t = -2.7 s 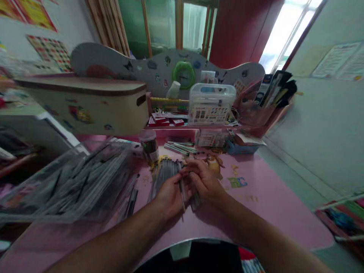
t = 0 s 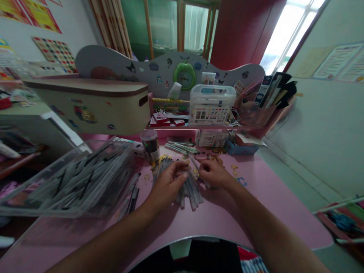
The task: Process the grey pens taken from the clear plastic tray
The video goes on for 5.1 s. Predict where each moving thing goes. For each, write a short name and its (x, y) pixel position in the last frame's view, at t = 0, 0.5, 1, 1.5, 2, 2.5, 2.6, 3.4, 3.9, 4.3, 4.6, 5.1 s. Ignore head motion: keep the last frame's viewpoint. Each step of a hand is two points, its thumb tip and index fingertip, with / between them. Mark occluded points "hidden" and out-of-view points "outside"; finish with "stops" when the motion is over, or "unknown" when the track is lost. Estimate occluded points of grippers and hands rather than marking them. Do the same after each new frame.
grey pen with black tip: (199, 170) (186, 171) (183, 168) (181, 168) (181, 168) (181, 169) (182, 169) (181, 166) (181, 170) (179, 166) stops
left hand: (190, 175)/(190, 167) (189, 169)/(185, 166) (183, 163)/(183, 163) (181, 163)/(181, 164) (182, 162)/(181, 163) (182, 163)/(181, 165) (183, 164)/(182, 167) (182, 160)/(180, 162) (180, 162)/(180, 160) (180, 160)/(177, 160) stops
right hand: (200, 174)/(202, 176) (192, 179)/(189, 179) (187, 177)/(191, 183) (186, 177)/(184, 171) (188, 176)/(185, 177) (182, 178)/(183, 182) (182, 178)/(189, 186) (188, 174)/(189, 165) (186, 177)/(188, 184) (185, 176)/(183, 170) (185, 179)/(182, 175) (183, 176)/(185, 184)

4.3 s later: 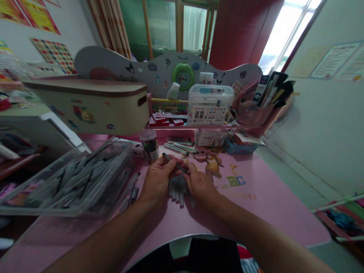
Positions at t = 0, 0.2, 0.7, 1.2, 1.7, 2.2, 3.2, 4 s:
grey pen with black tip: (177, 165) (177, 168) (177, 166) (177, 166) (173, 165) (168, 194) (175, 165) (173, 165)
left hand: (179, 159)/(176, 159) (176, 159)/(175, 160) (177, 159)/(174, 159) (177, 157)/(174, 159) (171, 155)/(169, 155) (187, 175)/(182, 175) (172, 161)/(174, 162) (173, 160)/(173, 162)
right hand: (184, 175)/(182, 170) (184, 178)/(181, 174) (182, 175)/(184, 182) (181, 175)/(182, 182) (183, 175)/(181, 178) (189, 166)/(190, 177) unknown

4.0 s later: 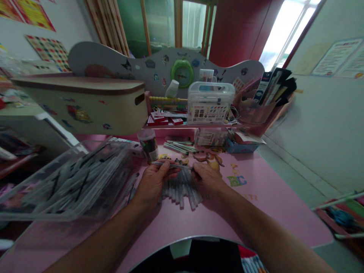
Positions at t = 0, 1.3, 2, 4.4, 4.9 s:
grey pen with black tip: (173, 165) (166, 164) (172, 185) hidden hidden
left hand: (173, 160)/(173, 163) (160, 156)/(164, 160) (169, 163)/(172, 171) (84, 138)/(83, 144) (85, 137)/(77, 142)
right hand: (191, 165)/(194, 172) (189, 171)/(195, 175) (192, 176)/(190, 168) (194, 167)/(190, 166) (194, 168)/(190, 165)

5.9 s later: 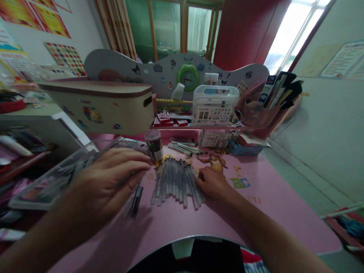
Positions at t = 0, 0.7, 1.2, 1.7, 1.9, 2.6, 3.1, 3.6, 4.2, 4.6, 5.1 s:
grey pen with black tip: hidden (197, 180) (184, 175) (182, 176) (181, 175) (179, 174) (182, 174) stops
left hand: (139, 173)/(150, 170) (189, 175)/(187, 164) (186, 170)/(183, 170) (180, 166)/(181, 171) (180, 169)/(181, 173) (181, 167)/(179, 173) (187, 170)/(184, 170) (187, 169)/(185, 170) (187, 170)/(184, 170) (188, 173)/(188, 175) (187, 167)/(184, 169)
right hand: (199, 178)/(201, 182) (196, 177)/(197, 179) (187, 182)/(188, 189) (187, 179)/(183, 188) (187, 180)/(183, 191) (189, 181)/(182, 190) (183, 180)/(180, 177) (186, 177)/(186, 172) (184, 177)/(177, 183) (190, 182)/(187, 190) (186, 182)/(184, 173)

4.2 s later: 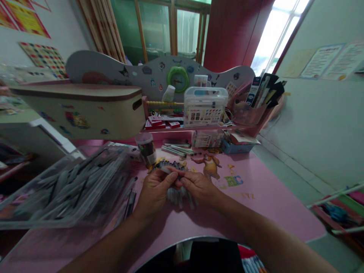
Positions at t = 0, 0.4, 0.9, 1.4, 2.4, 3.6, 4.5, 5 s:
grey pen with black tip: (176, 175) (176, 177) (176, 176) (176, 175) (175, 174) (173, 168) (171, 170) (171, 172)
left hand: (181, 172)/(178, 173) (181, 175)/(182, 177) (180, 169)/(178, 172) (178, 169)/(178, 172) (177, 168)/(176, 171) (174, 169)/(175, 165) (170, 170)/(169, 168) (170, 170)/(171, 169)
right hand: (178, 179)/(171, 186) (183, 185)/(182, 192) (181, 184)/(178, 175) (180, 180)/(175, 188) (178, 184)/(172, 185) (188, 165)/(196, 172) (186, 170)/(190, 172) (187, 169)/(191, 173)

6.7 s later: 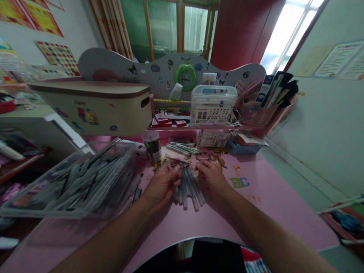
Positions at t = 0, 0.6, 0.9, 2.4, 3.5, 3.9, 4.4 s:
grey pen with black tip: (172, 176) (178, 185) (183, 190) hidden hidden hidden hidden
grey pen with black tip: hidden hidden hidden hidden (196, 181) (193, 177) (183, 177)
left hand: (178, 163)/(177, 161) (179, 169)/(183, 166) (181, 172)/(186, 167) (110, 147)/(113, 144) unknown
right hand: (195, 165)/(200, 169) (199, 171)/(196, 165) (191, 178)/(180, 170) (200, 170)/(194, 167) (200, 182)/(201, 183) (195, 174)/(196, 178) (190, 180)/(194, 189)

